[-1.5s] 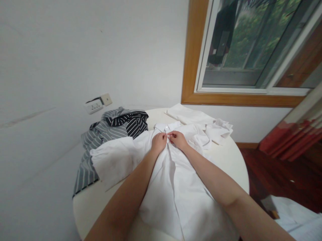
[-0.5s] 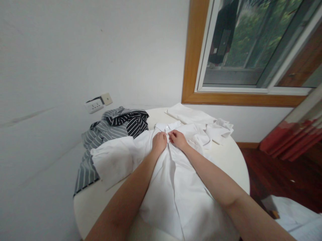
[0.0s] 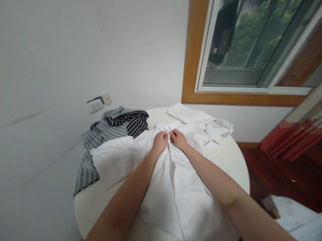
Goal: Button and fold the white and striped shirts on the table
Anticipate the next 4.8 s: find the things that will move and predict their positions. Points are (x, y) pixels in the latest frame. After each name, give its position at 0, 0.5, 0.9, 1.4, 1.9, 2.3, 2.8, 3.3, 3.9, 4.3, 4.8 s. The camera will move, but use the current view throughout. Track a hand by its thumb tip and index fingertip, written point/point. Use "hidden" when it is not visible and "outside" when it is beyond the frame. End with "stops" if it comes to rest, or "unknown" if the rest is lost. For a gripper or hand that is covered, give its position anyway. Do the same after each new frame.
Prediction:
white button-up shirt: (173, 172) (173, 173) (173, 173) (172, 172) (173, 172) (174, 170) (172, 162) stops
left hand: (166, 134)/(168, 136) (167, 135)/(168, 135) (167, 135)/(168, 135) (166, 134)/(167, 135) (165, 138)/(167, 136) (167, 142)/(166, 136) (165, 136)/(165, 131) (165, 135)/(166, 134) (167, 140)/(168, 140) stops
right hand: (170, 133)/(170, 136) (171, 133)/(169, 136) (171, 134)/(169, 138) (171, 135)/(168, 136) (175, 140)/(172, 138) (173, 142)/(171, 138) (172, 137)/(171, 133) (174, 131)/(173, 130) (172, 142)/(172, 140) (174, 137)/(172, 140) (172, 139)/(169, 141)

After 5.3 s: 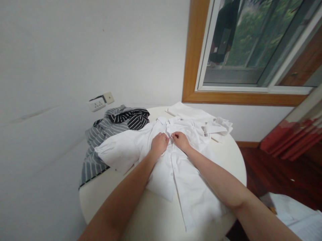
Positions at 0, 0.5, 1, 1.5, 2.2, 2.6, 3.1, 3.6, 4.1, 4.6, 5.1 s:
white button-up shirt: (172, 156) (172, 156) (172, 156) (172, 156) (172, 157) (172, 157) (172, 157) (172, 156) (171, 156) (171, 152) (170, 149)
right hand: (173, 136)/(171, 137) (173, 136)/(170, 137) (173, 136)/(170, 137) (172, 137)/(169, 138) (173, 138)/(169, 137) (171, 138)/(169, 137) (171, 136)/(171, 138) (173, 136)/(171, 138) (174, 143)/(171, 139) (174, 139)/(172, 135) (173, 136)/(172, 132)

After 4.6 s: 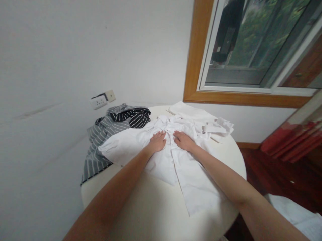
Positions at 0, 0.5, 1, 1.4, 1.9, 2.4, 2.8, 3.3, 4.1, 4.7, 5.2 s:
left hand: (165, 140)/(166, 134) (165, 138)/(167, 137) (167, 141)/(167, 141) (170, 142)/(169, 143) (171, 144)/(169, 144) (170, 142)/(169, 144) (169, 140)/(170, 142) (169, 141)/(170, 143) stops
right hand: (174, 139)/(173, 135) (174, 135)/(173, 132) (170, 144)/(172, 141) (173, 146)/(174, 147) (175, 144)/(176, 146) (176, 138)/(175, 139) (174, 141)/(172, 141) (174, 140)/(171, 142) (172, 143)/(171, 144) (173, 142)/(171, 144) (174, 138)/(173, 145)

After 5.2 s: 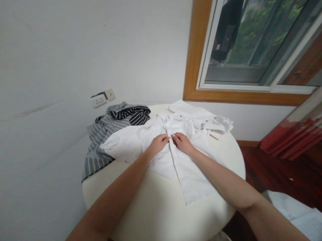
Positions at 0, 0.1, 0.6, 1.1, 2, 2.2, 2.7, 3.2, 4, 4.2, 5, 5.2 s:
white button-up shirt: (170, 147) (170, 147) (171, 145) (170, 139) (170, 140) (171, 139) (171, 139) stops
left hand: (169, 138)/(168, 142) (170, 139)/(169, 142) (171, 140)/(171, 140) (166, 139)/(167, 132) (166, 141)/(169, 140) (166, 142)/(172, 143) (168, 139)/(170, 138) (171, 139)/(171, 139) (169, 138)/(170, 140) (169, 137)/(168, 141) (172, 137)/(171, 139) (171, 137)/(171, 139)
right hand: (173, 135)/(173, 142) (172, 136)/(173, 141) (173, 135)/(173, 139) (171, 125)/(171, 126) (177, 140)/(175, 134) (177, 137)/(175, 136) (177, 138)/(177, 141) (175, 138)/(173, 139) stops

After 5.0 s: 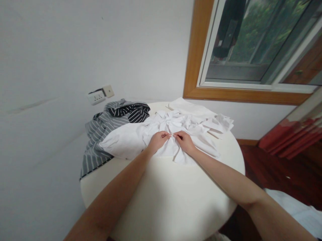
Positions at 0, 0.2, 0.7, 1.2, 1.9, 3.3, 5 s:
white button-up shirt: (171, 139) (171, 139) (171, 138) (170, 139) (171, 138) (170, 132) (177, 129)
left hand: (171, 135)/(171, 138) (171, 135)/(171, 137) (170, 137)/(171, 139) (169, 136)/(169, 141) (171, 138)/(171, 140) (163, 139)/(161, 140) (166, 133)/(161, 118)
right hand: (175, 136)/(172, 136) (175, 137)/(172, 136) (174, 138)/(172, 137) (174, 138)/(172, 138) (174, 135)/(175, 141) (186, 129)/(183, 132) (198, 114)/(195, 112)

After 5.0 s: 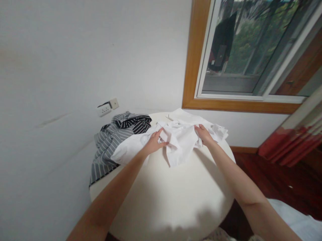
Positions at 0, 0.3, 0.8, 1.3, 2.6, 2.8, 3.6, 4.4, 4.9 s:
white button-up shirt: (176, 139) (173, 137) (175, 139) (173, 133) (173, 159) (172, 161) (174, 166) (176, 174) (176, 175)
left hand: (166, 143)/(162, 129) (162, 140)/(161, 129) (159, 138)/(162, 130) (143, 120)/(144, 113) (151, 212)/(151, 216) (153, 226)/(157, 223) (148, 177)/(146, 181) (158, 144)/(160, 145) (162, 144)/(159, 136)
right hand: (195, 125)/(192, 123) (190, 126)/(190, 119) (197, 135)/(196, 122) (214, 119)/(212, 117) (198, 188)/(199, 190) (199, 179)/(201, 182) (204, 153)/(207, 159) (190, 140)/(188, 141) (180, 141)/(181, 134)

